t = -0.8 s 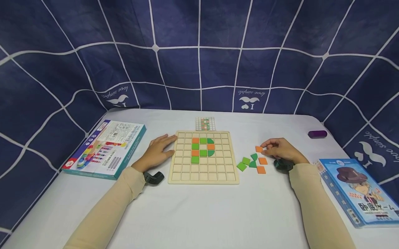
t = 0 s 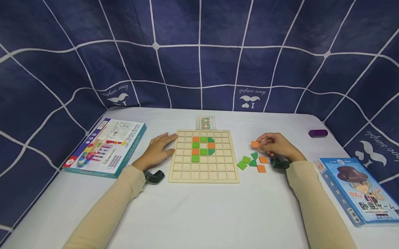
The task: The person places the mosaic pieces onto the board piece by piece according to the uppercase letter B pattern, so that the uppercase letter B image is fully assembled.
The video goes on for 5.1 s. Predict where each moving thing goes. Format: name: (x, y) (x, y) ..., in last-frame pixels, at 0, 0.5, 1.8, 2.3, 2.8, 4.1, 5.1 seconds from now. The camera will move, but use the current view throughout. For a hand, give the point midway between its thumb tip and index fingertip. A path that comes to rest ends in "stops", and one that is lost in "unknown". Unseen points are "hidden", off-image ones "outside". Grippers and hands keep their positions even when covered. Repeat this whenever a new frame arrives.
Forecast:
orange square tile: (255, 144) (246, 143) (219, 147) (207, 152) (205, 155) (204, 159) (203, 159)
right hand: (257, 146) (248, 145) (219, 150) (208, 154) (207, 157) (204, 162) (207, 158)

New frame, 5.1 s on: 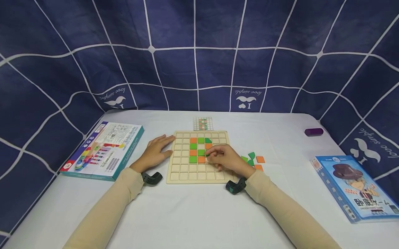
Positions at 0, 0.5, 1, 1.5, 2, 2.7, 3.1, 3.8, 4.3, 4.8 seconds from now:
dark green quarter-circle tile: (251, 155) (251, 155) (251, 155) (252, 153) (250, 146) (251, 147) (249, 147) (235, 146) (225, 151) (219, 154)
right hand: (204, 159) (226, 148) (248, 151) (251, 153) (251, 147) (251, 150) (249, 148) (235, 148) (224, 152) (218, 155)

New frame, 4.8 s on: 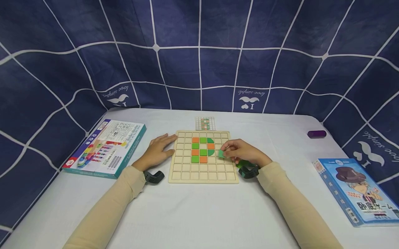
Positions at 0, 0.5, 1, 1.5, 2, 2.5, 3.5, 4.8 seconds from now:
dark green quarter-circle tile: (221, 154) (215, 157) (213, 158) stops
right hand: (220, 155) (215, 157) (211, 159) (210, 160) (210, 161) (210, 160) (244, 143) (260, 152)

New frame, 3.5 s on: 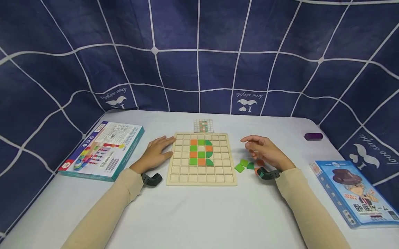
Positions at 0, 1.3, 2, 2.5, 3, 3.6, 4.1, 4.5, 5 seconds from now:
orange square tile: hidden (258, 155) (258, 155) (256, 152) (246, 148) (231, 153) (221, 156) (213, 157) (202, 157)
right hand: (242, 145) (257, 154) (260, 158) (258, 154) (248, 150) (233, 155) (222, 158) (213, 159) (202, 160)

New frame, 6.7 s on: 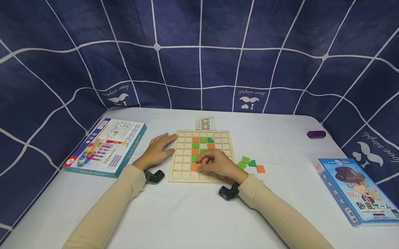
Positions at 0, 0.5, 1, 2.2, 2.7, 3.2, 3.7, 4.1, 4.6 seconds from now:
light green square tile: (246, 160) hidden hidden (248, 151) (247, 151) (247, 150) (244, 147) (236, 148) (224, 150)
right hand: (195, 168) (211, 158) (229, 149) (250, 150) (249, 152) (249, 152) (246, 150) (236, 150) (224, 154)

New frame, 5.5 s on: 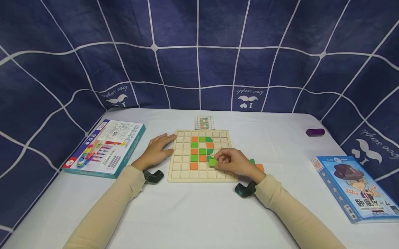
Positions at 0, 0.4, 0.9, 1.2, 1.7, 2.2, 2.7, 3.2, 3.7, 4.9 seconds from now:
light green square tile: (240, 164) (240, 164) (240, 164) (240, 164) (240, 164) (240, 164) (240, 164) (241, 164) (240, 164) (231, 160)
right hand: (214, 166) (212, 169) (212, 169) (213, 166) (226, 160) (244, 160) (241, 165) (242, 166) (243, 166) (233, 163)

